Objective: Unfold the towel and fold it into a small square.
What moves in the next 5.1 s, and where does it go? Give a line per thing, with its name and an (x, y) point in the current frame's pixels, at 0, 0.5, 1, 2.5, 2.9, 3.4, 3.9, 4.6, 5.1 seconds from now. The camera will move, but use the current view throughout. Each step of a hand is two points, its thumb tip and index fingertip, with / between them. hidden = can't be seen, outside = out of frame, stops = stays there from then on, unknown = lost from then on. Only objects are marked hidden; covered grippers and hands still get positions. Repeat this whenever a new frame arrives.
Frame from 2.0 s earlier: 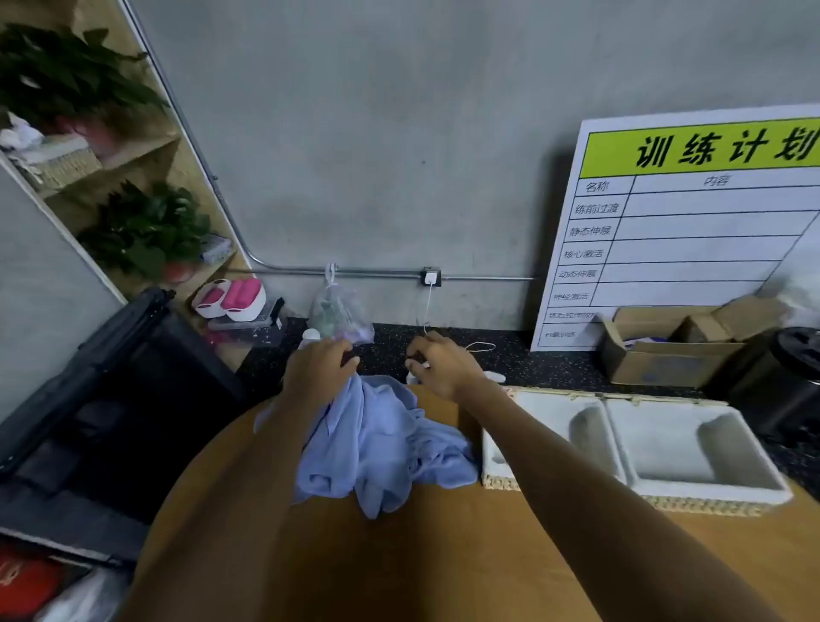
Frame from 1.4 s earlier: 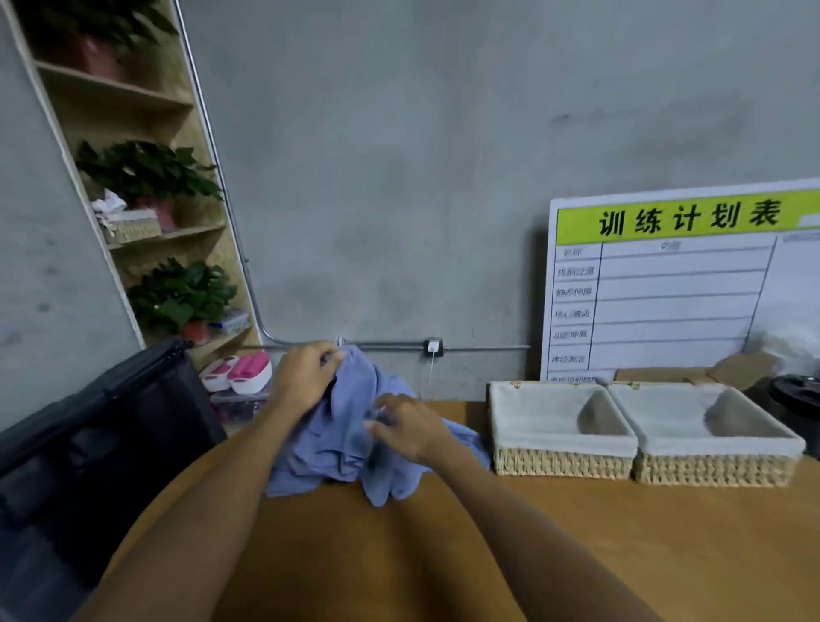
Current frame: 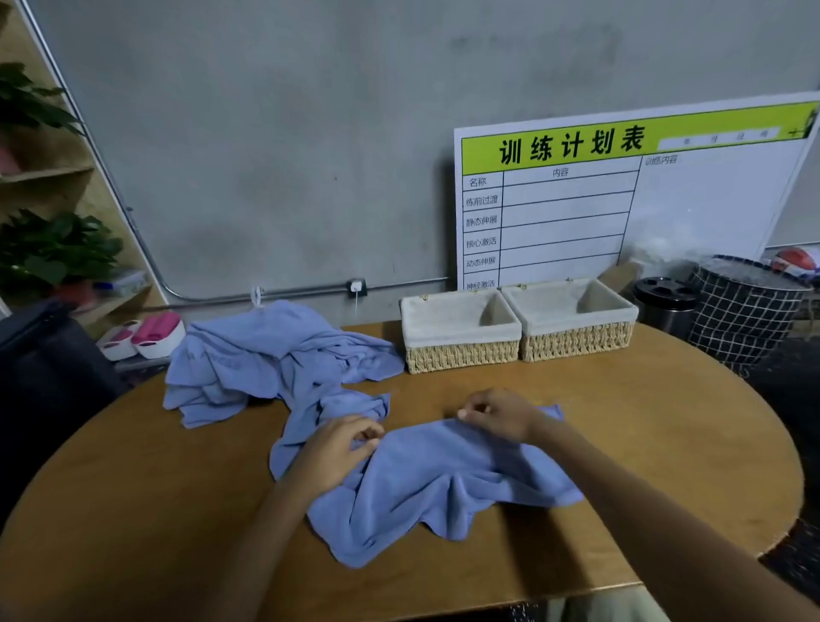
blue towel: (416, 472) (415, 476) (436, 490) (468, 449) (474, 449) (468, 445) (465, 446) (458, 453) (461, 459)
left hand: (377, 436)/(382, 442) (336, 473)/(320, 456) (404, 493)/(391, 454) (322, 461)/(314, 446) (286, 453)/(280, 475) (294, 445)/(303, 447) (311, 471)/(315, 458) (346, 462)/(332, 429) (356, 468)/(328, 436)
right hand: (458, 415)/(468, 426) (483, 423)/(484, 421) (510, 424)/(507, 417) (441, 432)/(434, 418) (447, 433)/(441, 415) (437, 423)/(437, 396) (440, 426)/(436, 409) (439, 437)/(433, 412) (445, 445)/(438, 421)

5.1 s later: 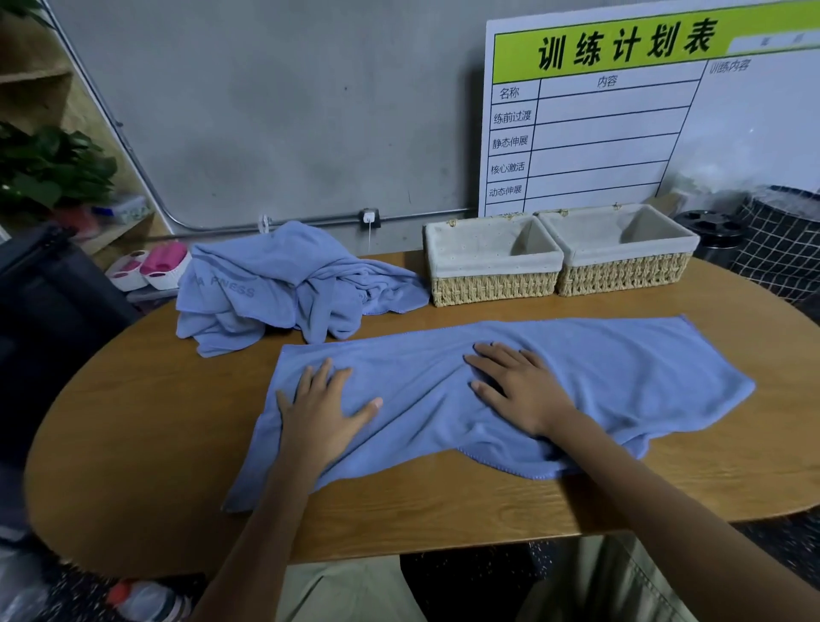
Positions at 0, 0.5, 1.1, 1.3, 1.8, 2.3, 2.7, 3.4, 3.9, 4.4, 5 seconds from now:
blue towel: (493, 395) (484, 393) (475, 397) (475, 396) (479, 400) (475, 397) (481, 407) (482, 407) (485, 407) (487, 409) (492, 407)
left hand: (383, 401)/(351, 369) (369, 402)/(345, 369) (488, 459)/(482, 447) (483, 450)/(472, 443) (478, 475)/(453, 471) (458, 453)/(445, 445) (475, 487)/(454, 484) (410, 481)/(408, 475) (411, 484)/(405, 463) (409, 492)/(409, 466) (280, 454)/(267, 419)
right hand: (478, 380)/(468, 356) (481, 376)/(469, 360) (488, 381)/(483, 378) (487, 381)/(482, 379) (488, 380)/(483, 378) (489, 381)/(483, 377) (487, 381)/(484, 378) (489, 378)/(484, 374) (476, 380)/(468, 374) (337, 414)/(332, 402) (356, 402)/(346, 383)

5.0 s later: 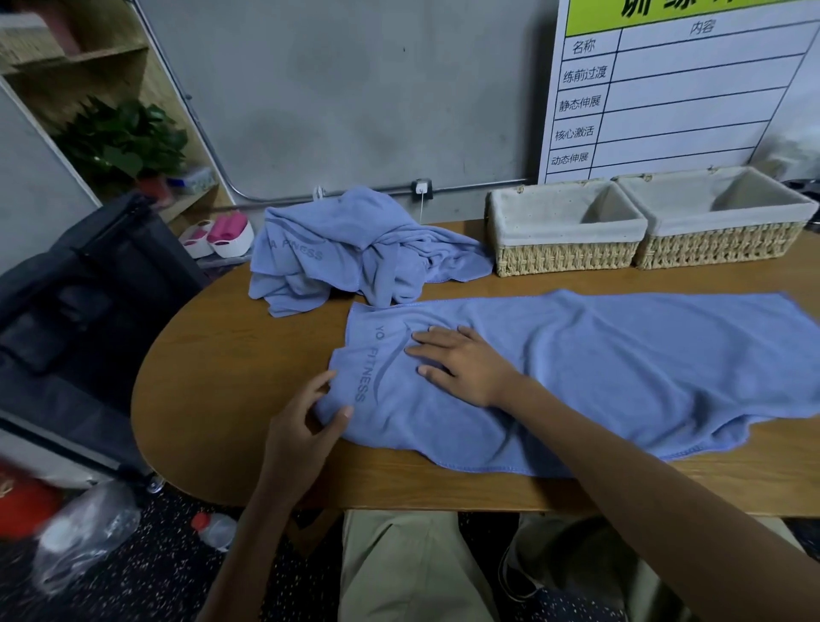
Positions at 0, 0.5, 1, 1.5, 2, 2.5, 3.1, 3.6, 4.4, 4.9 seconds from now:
blue towel: (564, 378) (552, 385) (553, 387) (508, 391) (510, 385) (521, 387) (546, 377) (543, 377) (549, 379) (552, 380)
left hand: (352, 408)/(339, 375) (320, 423)/(317, 404) (378, 405)/(370, 364) (417, 355)/(396, 335) (406, 349)/(390, 329) (771, 446)/(728, 426) (712, 361)/(701, 378) (714, 372)/(704, 386) (732, 384)/(715, 397) (751, 419)/(725, 392)
right hand: (421, 365)/(409, 347) (416, 385)/(402, 362) (441, 371)/(432, 349) (500, 343)/(491, 324) (687, 339)/(671, 331) (748, 352)/(733, 343) (741, 375)/(726, 347) (730, 388)/(722, 369) (769, 418)/(761, 406) outside

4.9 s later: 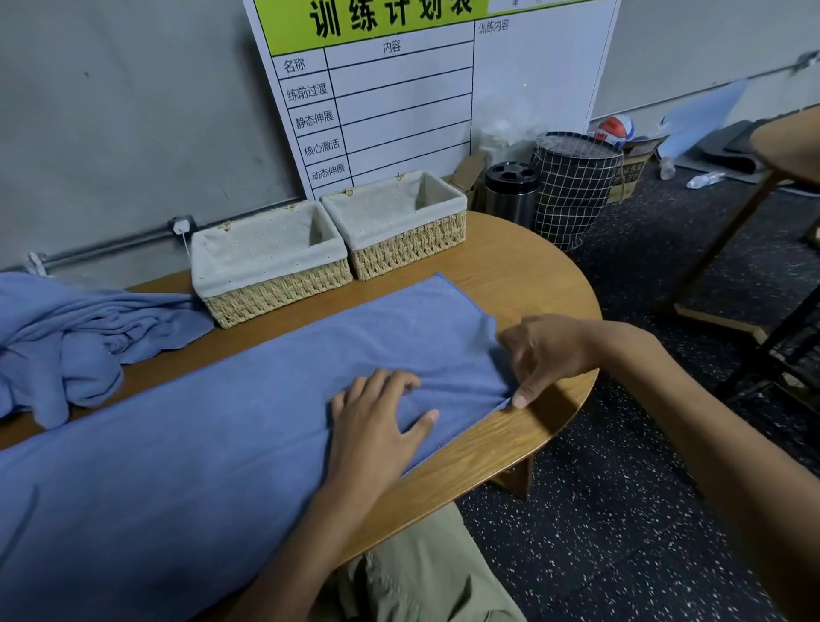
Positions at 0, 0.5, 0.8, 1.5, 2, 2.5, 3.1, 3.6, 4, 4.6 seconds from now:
blue towel: (250, 449) (251, 448) (256, 451) (255, 453) (272, 452) (271, 451) (273, 456) (259, 460) (259, 481) (232, 440)
left hand: (433, 410)/(416, 390) (444, 418)/(418, 375) (445, 416)/(418, 374) (369, 416)/(350, 362) (98, 493)/(95, 447) (90, 484)/(81, 452) (156, 393)/(158, 382) (120, 405)/(118, 394) (112, 519)/(101, 508) (39, 464)/(40, 464)
right hand: (513, 409)/(534, 392) (509, 383)/(539, 389) (507, 351)/(528, 359) (444, 359)/(437, 333) (408, 372)/(407, 334) (393, 382)/(397, 349) (322, 331)/(316, 317) (326, 324)/(324, 313) (366, 381)/(378, 375) (341, 347)/(358, 333)

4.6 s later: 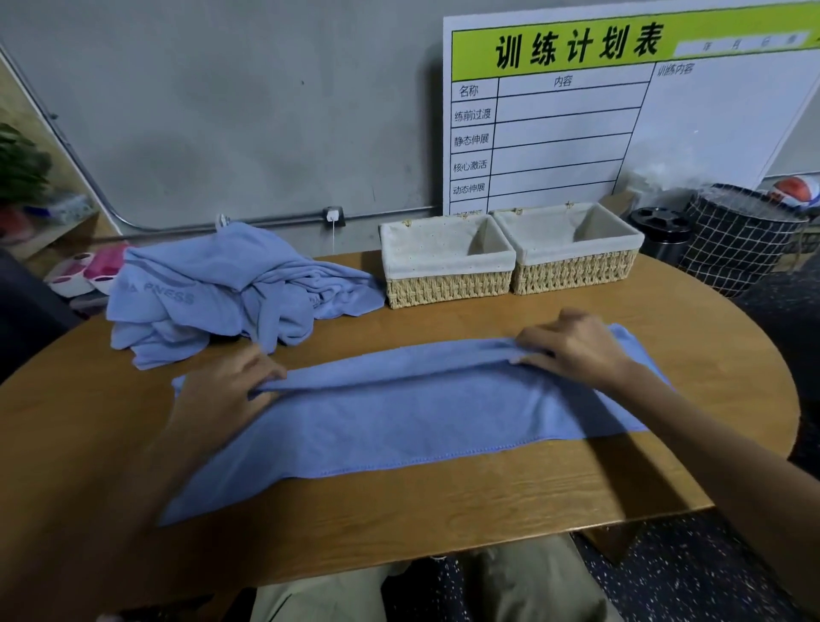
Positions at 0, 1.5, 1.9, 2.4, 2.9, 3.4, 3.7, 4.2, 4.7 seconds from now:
blue towel: (410, 404) (423, 417) (428, 423) (427, 425) (423, 423) (424, 403) (425, 405) (415, 406) (418, 407)
left hand: (280, 378)/(275, 378) (288, 470)/(270, 464) (280, 497)/(265, 484) (275, 473)/(264, 484) (297, 413)/(296, 403) (302, 408)/(292, 373) (238, 432)/(232, 393) (412, 443)/(409, 439) (412, 444)/(400, 454)
right hand: (515, 350)/(527, 341) (561, 414)/(582, 402) (590, 419)/(606, 413) (579, 382)/(580, 387) (513, 395)/(506, 361) (554, 363)/(550, 335) (593, 370)/(590, 341) (534, 427)/(528, 416) (559, 401)/(559, 403)

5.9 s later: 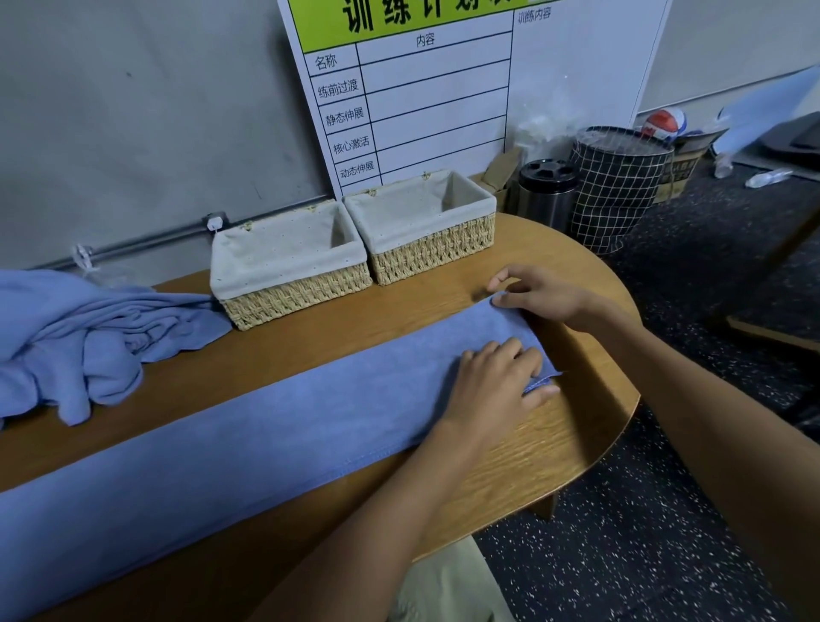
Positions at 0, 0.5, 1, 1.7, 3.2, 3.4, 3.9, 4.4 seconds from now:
blue towel: (263, 449) (259, 450) (225, 458) (127, 495) (95, 519) (142, 499) (152, 491) (128, 503)
left hand: (555, 383)/(524, 375) (513, 343)/(498, 355) (335, 357)/(356, 345) (49, 481)/(17, 463) outside/(11, 484) (92, 487)/(88, 447) (59, 503)/(41, 471) (313, 498)/(260, 499)
right hand: (493, 299)/(490, 294) (497, 290)/(489, 293) (423, 275)/(406, 265) (95, 351)/(105, 364) (120, 421)/(140, 417) (190, 405)/(195, 399) (264, 377)/(275, 372) (259, 394)/(275, 391)

